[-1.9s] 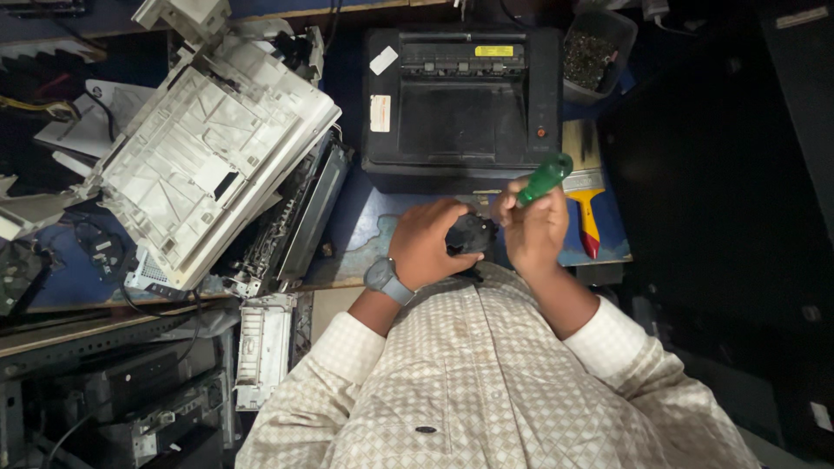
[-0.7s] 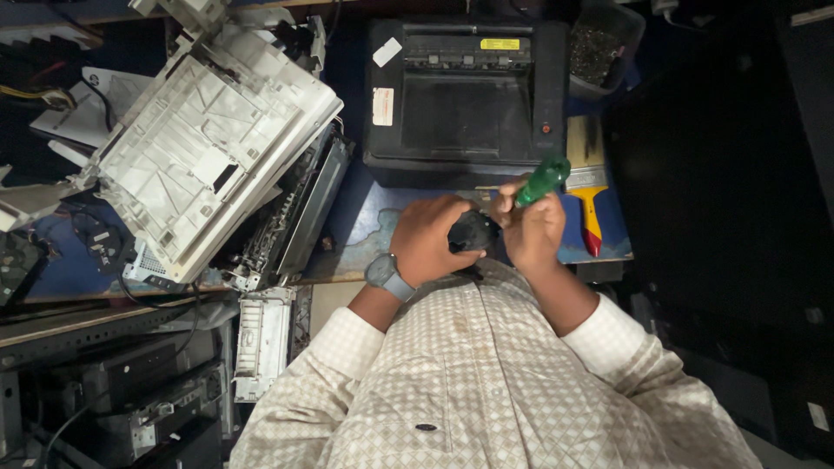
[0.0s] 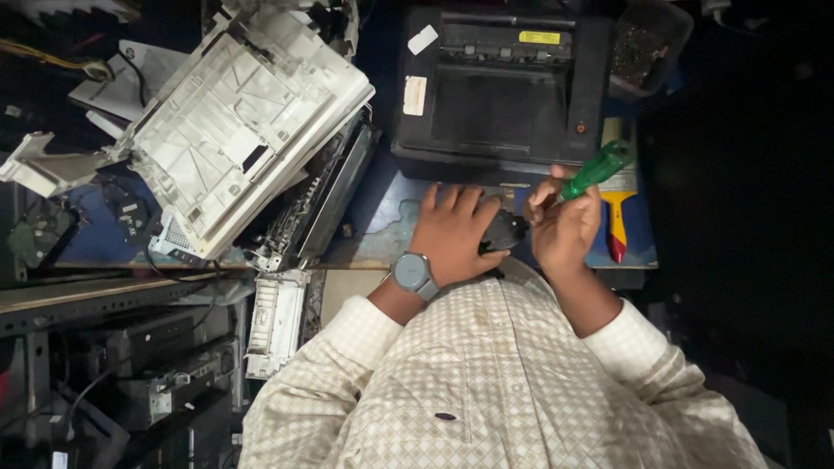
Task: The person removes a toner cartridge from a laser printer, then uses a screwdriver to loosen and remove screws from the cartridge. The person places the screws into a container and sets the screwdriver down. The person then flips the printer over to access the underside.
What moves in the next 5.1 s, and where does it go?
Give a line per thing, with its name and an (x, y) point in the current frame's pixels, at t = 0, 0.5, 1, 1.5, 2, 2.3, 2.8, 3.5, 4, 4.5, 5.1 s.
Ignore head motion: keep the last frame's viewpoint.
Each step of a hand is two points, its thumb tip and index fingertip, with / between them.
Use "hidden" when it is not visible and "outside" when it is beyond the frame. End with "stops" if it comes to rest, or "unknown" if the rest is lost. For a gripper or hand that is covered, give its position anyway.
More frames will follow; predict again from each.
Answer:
black toner cartridge: (502, 232) (513, 235) (514, 228) (515, 221) (517, 213) (508, 221) (498, 230) (483, 257) (483, 259) (476, 246) (609, 211)
green-handled screwdriver: (576, 188) (590, 187) (615, 191) (653, 225) (604, 244) (613, 240) outside outside (584, 244) (570, 209) (574, 212)
left hand: (502, 256)/(498, 201) (518, 256)/(521, 208) (534, 235)/(534, 226) (544, 244)/(554, 232) (539, 261)/(567, 249) (549, 247)/(558, 224) (501, 268)/(485, 189) (465, 284)/(488, 241) (466, 276)/(480, 241) (478, 276)/(480, 240) (579, 247)/(583, 181)
right hand: (586, 200)/(561, 170) (602, 200)/(572, 172) (633, 202)/(595, 173) (598, 213)/(601, 211) (550, 254)/(546, 249) (585, 235)/(590, 236) outside outside (580, 254)/(583, 250) (560, 219)/(572, 211) (569, 269)/(616, 224)

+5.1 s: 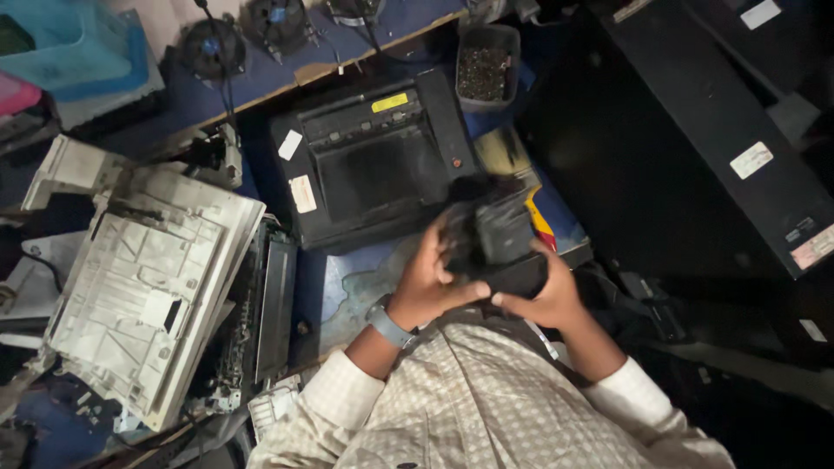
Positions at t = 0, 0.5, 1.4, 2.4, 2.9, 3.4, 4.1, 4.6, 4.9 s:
black toner cartridge: (493, 242) (506, 102) (495, 71) (487, 92) stops
black laser printer: (373, 163) (373, 163) (373, 163) (377, 158) (380, 181) (388, 214) (413, 247) (427, 296) (430, 303)
left hand: (480, 287)/(463, 222) (388, 276)/(387, 263) (335, 267)/(323, 261) (335, 200)/(303, 201) (336, 235)/(304, 224) (351, 279)/(303, 270) (383, 343)/(338, 331) (396, 365)/(383, 343) (396, 369)/(381, 345)
right hand: (496, 295)/(517, 236) (497, 125)/(538, 82) (490, 64)/(515, 30) (442, 162)/(462, 149) (449, 185)/(465, 178) (464, 226)/(480, 201) (485, 302)/(504, 265) (507, 333)/(508, 314) (522, 331)/(516, 318)

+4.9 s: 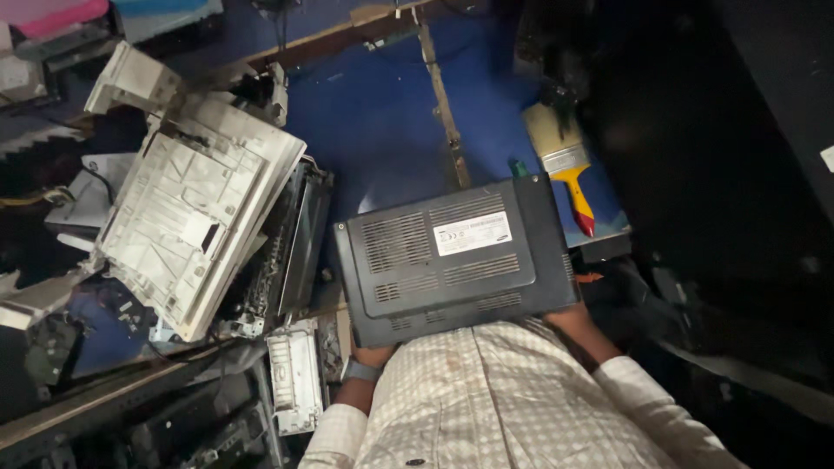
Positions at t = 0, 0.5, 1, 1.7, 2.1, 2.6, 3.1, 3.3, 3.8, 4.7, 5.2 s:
green-handled screwdriver: (520, 171) (520, 171) (520, 171) (520, 171) (520, 171) (538, 175) (551, 178) (555, 179) (678, 201) (577, 218) (566, 224)
black laser printer: (455, 261) (460, 218) (453, 191) (434, 199) (425, 189) (420, 191) (429, 192) (432, 187) (429, 178) (411, 183) (411, 183)
left hand: (411, 318)/(400, 294) (381, 249)/(361, 223) (411, 215)/(380, 187) (376, 286)/(348, 262) (318, 235)/(314, 213) (319, 226)/(311, 215) (347, 223)/(318, 202) (353, 218)/(319, 196) (347, 201)/(316, 175) (529, 227)/(536, 222) (518, 229)/(529, 227)
right hand: (543, 303)/(538, 291) (567, 188)/(559, 180) (536, 241)/(533, 228) (508, 131)/(520, 106) (534, 182)/(539, 165) (555, 215)/(558, 207) (547, 174)/(547, 167) (559, 177)/(565, 171) (677, 198)/(723, 184) (570, 220)/(597, 198) (550, 230)/(566, 210)

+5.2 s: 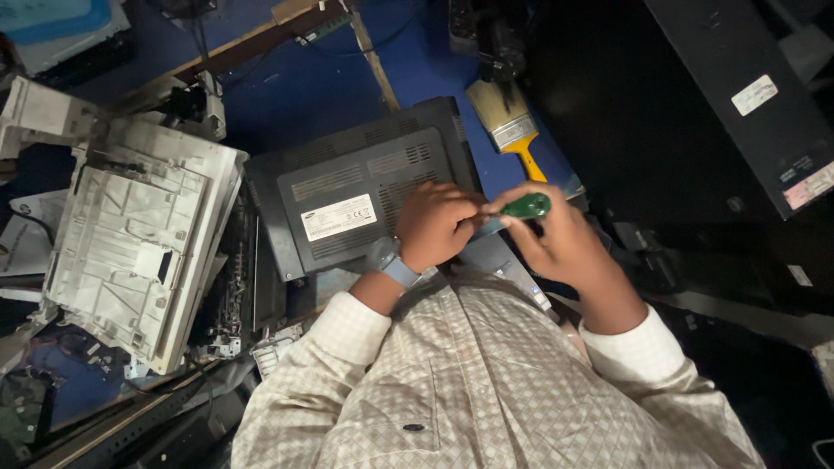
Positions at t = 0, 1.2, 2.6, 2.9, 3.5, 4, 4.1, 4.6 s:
green-handled screwdriver: (515, 208) (477, 211) (435, 219) (433, 222) (453, 218) (487, 219) stops
right hand: (500, 217)/(511, 195) (501, 180)/(497, 189) (488, 215)/(509, 227) (489, 200)/(501, 214) (522, 204)/(545, 216) (512, 216)/(503, 211) (527, 208)/(523, 229) (479, 232)/(499, 211)

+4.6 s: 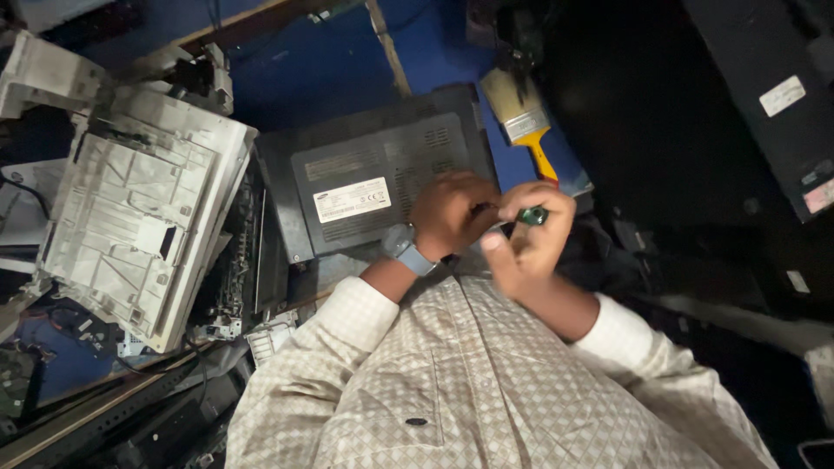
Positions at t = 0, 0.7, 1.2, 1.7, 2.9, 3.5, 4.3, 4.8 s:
green-handled screwdriver: (524, 218) (517, 230) (525, 234) (507, 236) (506, 227) (532, 194) (505, 186) (468, 168)
left hand: (500, 212)/(495, 205) (497, 226)/(504, 208) (495, 223)/(495, 212) (497, 230)/(490, 211) (501, 220)/(503, 207) (507, 206)/(506, 197) (503, 202)/(503, 195) (486, 184)/(483, 178)
right hand: (498, 228)/(518, 207) (487, 232)/(501, 235) (497, 231)/(512, 231) (474, 226)/(494, 226) (481, 223)/(503, 204) (528, 198)/(526, 173) (486, 219)/(492, 202) (694, 106)/(698, 99)

